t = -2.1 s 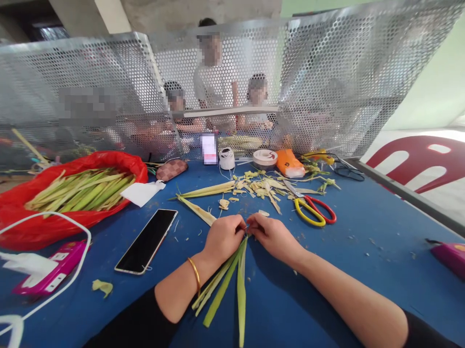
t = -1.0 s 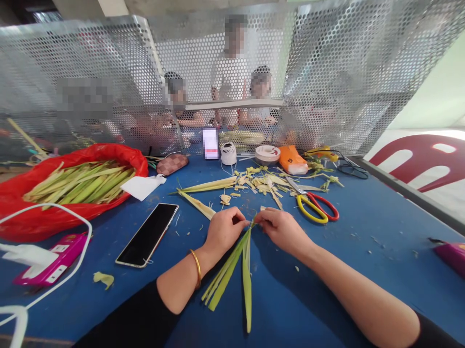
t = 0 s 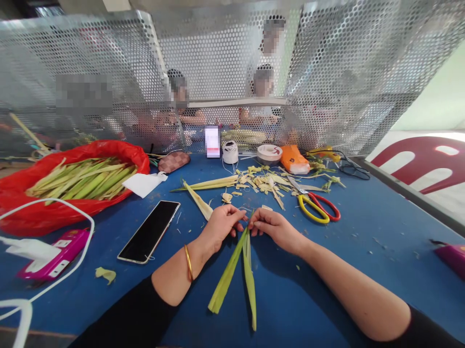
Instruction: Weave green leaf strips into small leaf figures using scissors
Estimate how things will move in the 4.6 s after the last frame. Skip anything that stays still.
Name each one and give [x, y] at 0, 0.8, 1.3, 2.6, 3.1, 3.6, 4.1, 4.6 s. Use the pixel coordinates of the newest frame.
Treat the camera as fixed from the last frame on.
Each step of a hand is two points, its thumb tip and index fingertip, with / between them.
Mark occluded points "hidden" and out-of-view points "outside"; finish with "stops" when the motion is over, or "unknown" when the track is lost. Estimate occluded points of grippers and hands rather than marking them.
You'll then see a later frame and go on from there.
left hand: [245, 211]/[243, 218] [248, 221]/[245, 225] [250, 224]/[251, 229] [253, 223]/[251, 223] [246, 225]/[250, 225] [243, 218]/[246, 220] [250, 218]/[252, 220] [250, 217]/[253, 219]
right hand: [251, 224]/[252, 227] [256, 231]/[254, 235] [252, 223]/[252, 226] [257, 232]/[259, 236] [258, 224]/[249, 223] [257, 224]/[247, 221] [255, 222]/[251, 222] [255, 220]/[250, 216]

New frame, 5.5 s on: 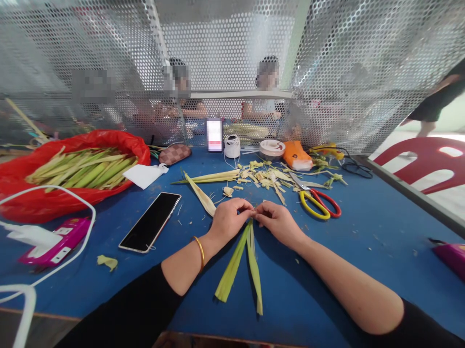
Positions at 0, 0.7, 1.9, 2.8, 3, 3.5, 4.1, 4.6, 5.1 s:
right hand: [255, 214]/[259, 220] [255, 210]/[258, 214] [255, 211]/[258, 216] [256, 210]/[259, 214] [257, 210]/[259, 208] [249, 217]/[252, 218] stops

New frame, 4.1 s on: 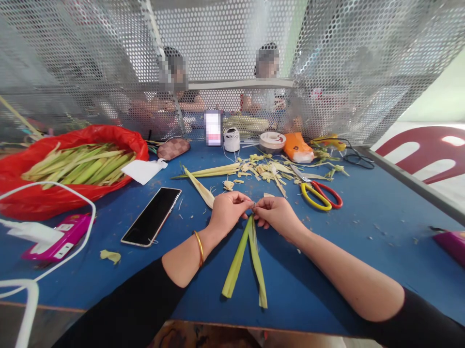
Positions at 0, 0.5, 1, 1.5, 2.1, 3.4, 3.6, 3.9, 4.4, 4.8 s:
left hand: [252, 203]/[252, 204] [253, 205]/[250, 205] [252, 205]/[251, 206] [251, 204]/[247, 204] [247, 207]/[245, 208] [247, 203]/[244, 205] [238, 203]/[235, 206] [236, 203]/[235, 206] [252, 199]/[244, 201] [249, 202]/[244, 203]
right hand: [252, 211]/[255, 214] [255, 212]/[256, 213] [254, 210]/[255, 213] [256, 213]/[255, 216] [259, 206]/[251, 199] [259, 203]/[262, 207] [264, 213]/[267, 215] [253, 209]/[256, 216] stops

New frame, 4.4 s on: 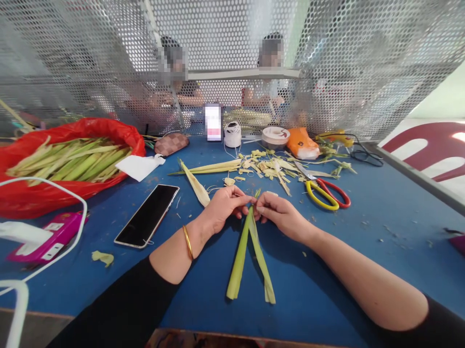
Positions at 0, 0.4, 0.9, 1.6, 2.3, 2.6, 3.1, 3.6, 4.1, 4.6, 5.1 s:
bunch of green leaf strips: [248, 246] [247, 248] [249, 247] [236, 232] [214, 214] [213, 213] [217, 214] [220, 213] stops
scissors with red and yellow handles: [320, 189] [320, 189] [320, 189] [320, 189] [315, 185] [313, 184] [323, 176] [296, 210] [288, 214] [285, 214] [282, 216]
left hand: [255, 197]/[246, 199] [251, 200]/[246, 202] [254, 201]/[249, 202] [254, 201]/[255, 201] [236, 177]/[235, 180] [231, 176]/[235, 181] [230, 179]/[233, 176] [232, 175]/[234, 179] [233, 175]/[234, 177] [236, 178]/[235, 178] [234, 180]/[229, 176]
right hand: [255, 206]/[260, 213] [255, 209]/[260, 216] [256, 208]/[255, 205] [262, 194]/[262, 200] [311, 189]/[308, 186] [324, 190]/[322, 181] [314, 164]/[313, 170] [298, 183]/[265, 206] [287, 185]/[257, 207] [283, 185]/[256, 207] [275, 191]/[255, 208]

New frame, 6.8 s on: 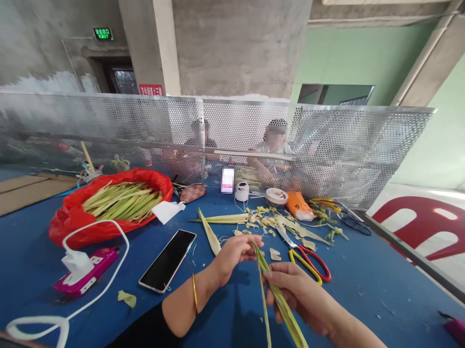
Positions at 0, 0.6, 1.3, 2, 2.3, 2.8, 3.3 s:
bunch of green leaf strips: [273, 290] [278, 262] [269, 274] [270, 282] [271, 283] [285, 299] [271, 283]
left hand: [256, 243]/[263, 240] [259, 261]/[262, 265] [261, 265]/[262, 269] [263, 266]/[264, 272] [267, 260]/[273, 275] [268, 265]/[271, 270] [264, 262]/[267, 269]
right hand: [261, 267]/[263, 283] [265, 262]/[263, 263] [266, 268]/[264, 273] [267, 267]/[266, 275] [269, 256]/[269, 264] [270, 256]/[275, 265] [271, 274]/[260, 273]

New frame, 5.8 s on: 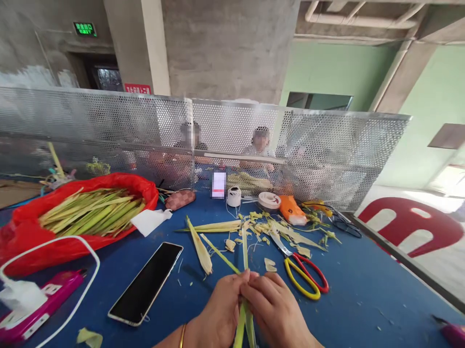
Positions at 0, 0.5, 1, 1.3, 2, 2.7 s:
bunch of green leaf strips: [243, 285] [252, 280] [253, 296] [261, 314] [239, 295] [240, 301]
left hand: [257, 267]/[258, 280] [260, 271]/[262, 287] [263, 275]/[267, 293] [282, 312]/[282, 328] [248, 266]/[253, 268] [248, 262]/[251, 265]
right hand: [252, 293]/[243, 293] [260, 280]/[258, 288] [266, 279]/[258, 279] [259, 281]/[265, 294] [252, 307]/[244, 305] [250, 313]/[242, 313]

